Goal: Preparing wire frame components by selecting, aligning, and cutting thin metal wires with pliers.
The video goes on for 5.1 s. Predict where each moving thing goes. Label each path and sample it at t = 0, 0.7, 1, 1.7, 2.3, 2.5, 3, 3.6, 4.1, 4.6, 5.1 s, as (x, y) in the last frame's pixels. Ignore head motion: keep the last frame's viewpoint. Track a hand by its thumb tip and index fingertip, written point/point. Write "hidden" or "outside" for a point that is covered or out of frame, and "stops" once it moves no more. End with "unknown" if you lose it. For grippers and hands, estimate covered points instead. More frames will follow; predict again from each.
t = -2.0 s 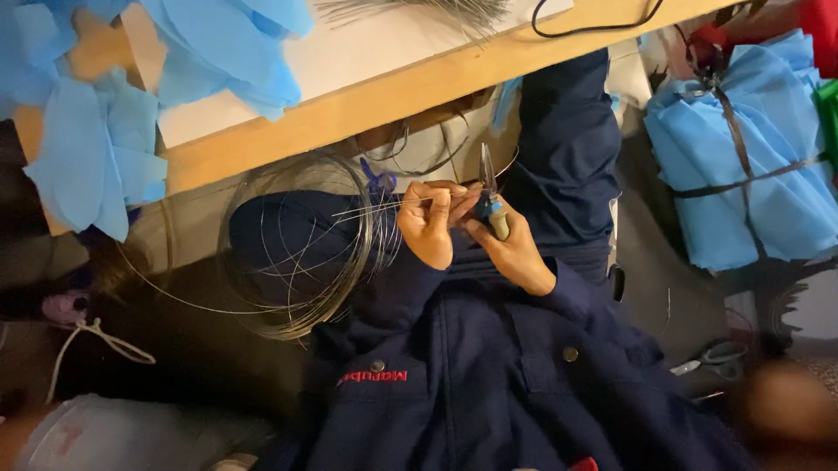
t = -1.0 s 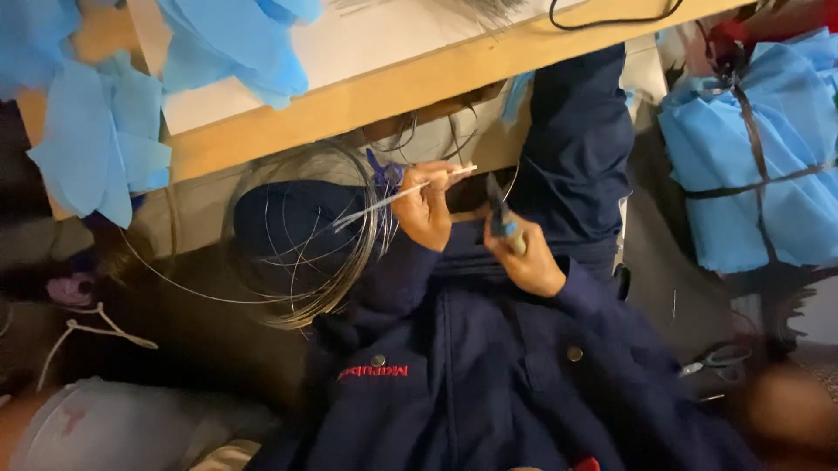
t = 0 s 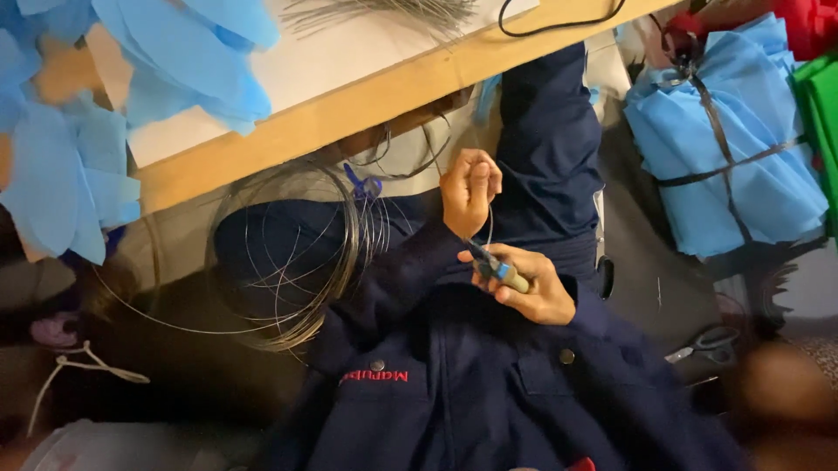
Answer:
needle-nose pliers with blue and cream handles: (495, 267) (581, 177) (560, 174) (559, 180) stops
small bunch of thin metal wires: (490, 196) (478, 195) (485, 183) (475, 207) (449, 194) (443, 196) (448, 150) (479, 180) (479, 177) (476, 179) (462, 146)
left hand: (480, 160)/(495, 174) (480, 169)/(491, 175) (485, 190)/(495, 194) (466, 189)/(486, 191) (447, 185)/(456, 179) (440, 181)/(449, 176) (462, 132)/(471, 132) (469, 118)/(472, 121) (473, 115)/(471, 120) (466, 116)/(464, 116) (463, 143)/(469, 137)
right hand: (494, 298)/(488, 291) (562, 199)/(578, 210) (535, 214)/(565, 204) (489, 132)/(488, 134) outside outside (452, 188)/(461, 188) (489, 195)/(497, 203) (503, 197)/(508, 208) (504, 192)/(512, 210) (519, 162)/(508, 101)

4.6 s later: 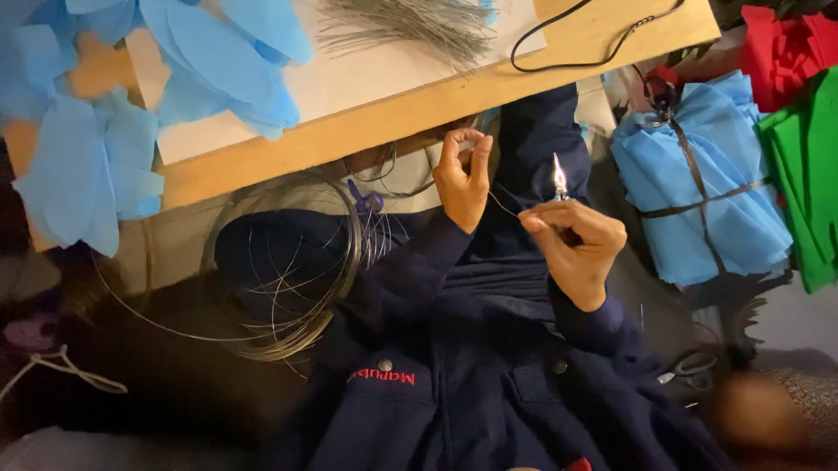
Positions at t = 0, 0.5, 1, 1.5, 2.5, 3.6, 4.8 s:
small bunch of thin metal wires: (494, 198) (489, 165) (448, 169) (438, 172) (433, 180) (368, 199) (381, 219)
left hand: (485, 138)/(481, 139) (488, 162)/(494, 157) (440, 160)/(442, 152) (437, 166)/(437, 156) (430, 173)/(432, 163) (397, 199)/(394, 196) (383, 210)/(390, 215)
right hand: (524, 211)/(530, 229) (548, 182)/(536, 126) (457, 185)/(455, 178) (446, 186)/(444, 180) (441, 188)/(441, 182) (396, 201)/(395, 204) (443, 215)/(443, 215)

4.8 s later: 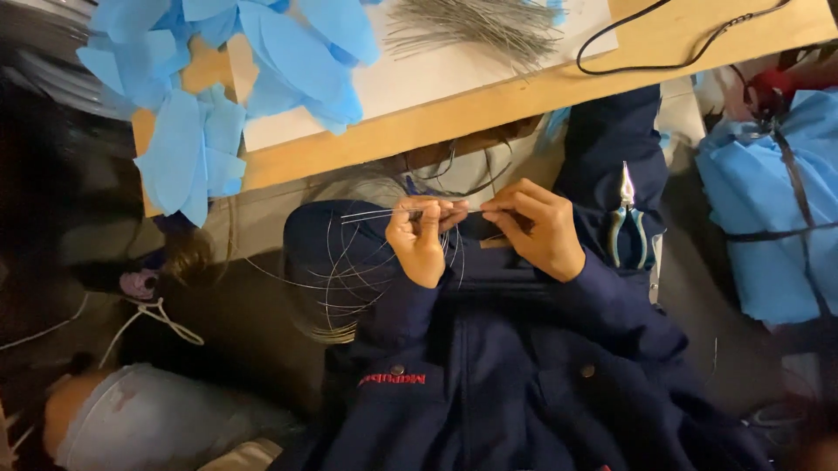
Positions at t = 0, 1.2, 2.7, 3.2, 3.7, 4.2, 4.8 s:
needle-nose pliers with blue and cream handles: (627, 213) (623, 205) (503, 218) (502, 215) (502, 219) (507, 224) (523, 253)
small bunch of thin metal wires: (426, 211) (435, 213) (438, 217) (436, 218) (436, 220) (434, 216) (445, 194)
left hand: (429, 202)/(436, 207) (467, 202)/(467, 202) (467, 205)/(464, 206) (469, 206)/(466, 208) (472, 207)/(469, 210) (473, 207)/(470, 212) (492, 183)/(494, 189)
right hand: (486, 210)/(486, 209) (610, 234)/(627, 226) (495, 251)/(494, 249) (474, 252)/(491, 217) (479, 246)/(487, 245) (487, 243)/(501, 249) (505, 273)/(508, 274)

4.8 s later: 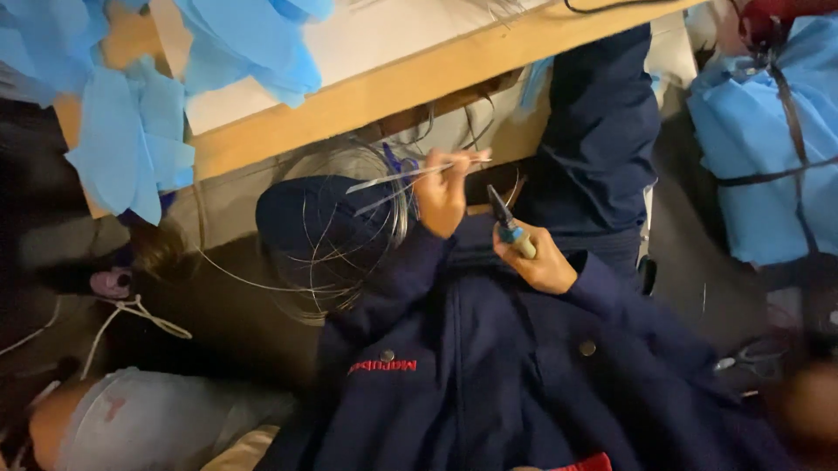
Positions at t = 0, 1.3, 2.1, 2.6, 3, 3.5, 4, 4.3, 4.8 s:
needle-nose pliers with blue and cream handles: (508, 229) (601, 170) (603, 186) stops
small bunch of thin metal wires: (422, 171) (509, 171) (496, 187) (476, 165) (473, 149) (483, 163) (503, 145) (504, 142) (539, 125)
left hand: (471, 156)/(473, 162) (541, 195)/(535, 201) (510, 174)/(515, 181) (488, 155)/(492, 163) (486, 125)/(493, 134) (481, 122)/(480, 120) (496, 134)/(504, 148) (499, 138)/(502, 146) (533, 127)/(533, 134)
right hand: (491, 249)/(494, 249) (583, 183)/(595, 173) outside outside (478, 181)/(484, 172) (489, 172)/(490, 174) (516, 137)/(515, 151) (518, 128)/(519, 135) (565, 85)/(562, 108)

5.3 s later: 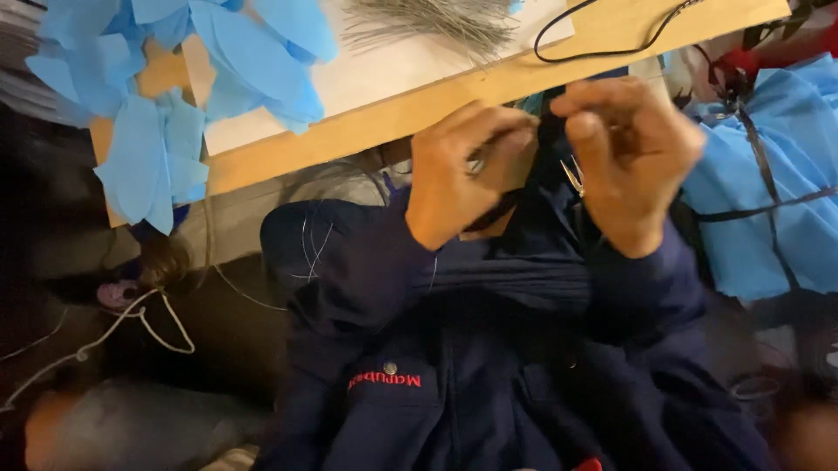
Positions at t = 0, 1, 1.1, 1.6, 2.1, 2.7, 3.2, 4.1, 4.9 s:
small bunch of thin metal wires: (540, 123) (467, 136) (467, 136) (466, 138) (425, 143) (421, 142) (408, 163) (424, 182) (461, 196)
left hand: (525, 142)/(532, 123) (469, 129)/(469, 122) (470, 130)/(470, 123) (464, 132)/(468, 129) (412, 130)/(418, 132) (409, 134)/(414, 136) (423, 151)/(429, 159) (421, 173)/(427, 178) (502, 188)/(502, 192)
right hand: (567, 108)/(571, 97) (479, 154)/(477, 143) (480, 154)/(477, 144) (479, 151)/(473, 148) (450, 163)/(451, 156) (450, 162)/(450, 155) (432, 173)/(433, 159) (500, 198)/(499, 183) (511, 188)/(516, 193)

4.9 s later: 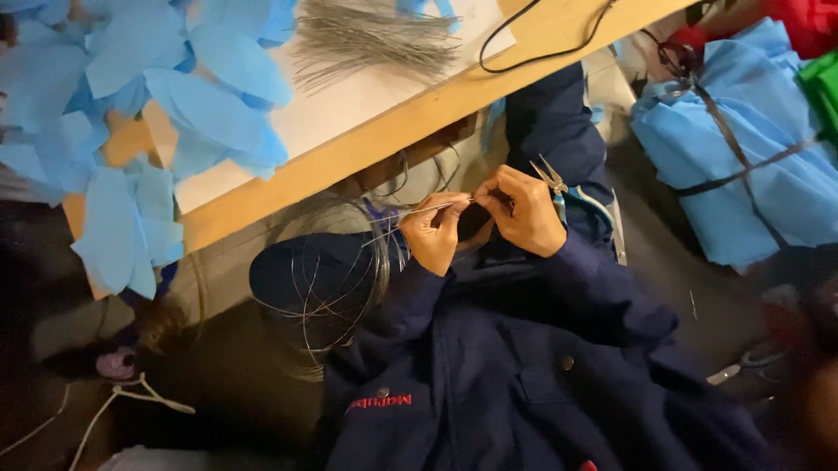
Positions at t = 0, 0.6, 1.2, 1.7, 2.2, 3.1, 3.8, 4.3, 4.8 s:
needle-nose pliers with blue and cream handles: (566, 195) (566, 190) (557, 209) (488, 227) (477, 211) (480, 211) (483, 216) (504, 216) (497, 245)
small bunch of thin metal wires: (429, 209) (434, 200) (427, 204) (413, 211) (416, 216) (420, 217) (419, 222) (397, 226) (490, 190)
left hand: (468, 196)/(469, 200) (444, 191)/(448, 196) (438, 193)/(441, 196) (436, 195)/(437, 199) (437, 199)/(440, 203) (442, 204)/(442, 209) (447, 205)/(447, 210) (427, 203)/(431, 208) (506, 189)/(504, 194)
right hand: (477, 194)/(482, 199) (554, 220)/(579, 212) (552, 246)/(554, 237) (492, 266)/(480, 250) (480, 250)/(473, 243) (469, 244)/(473, 232) (459, 240)/(473, 249) (490, 234)/(498, 238) (490, 270)/(497, 254)

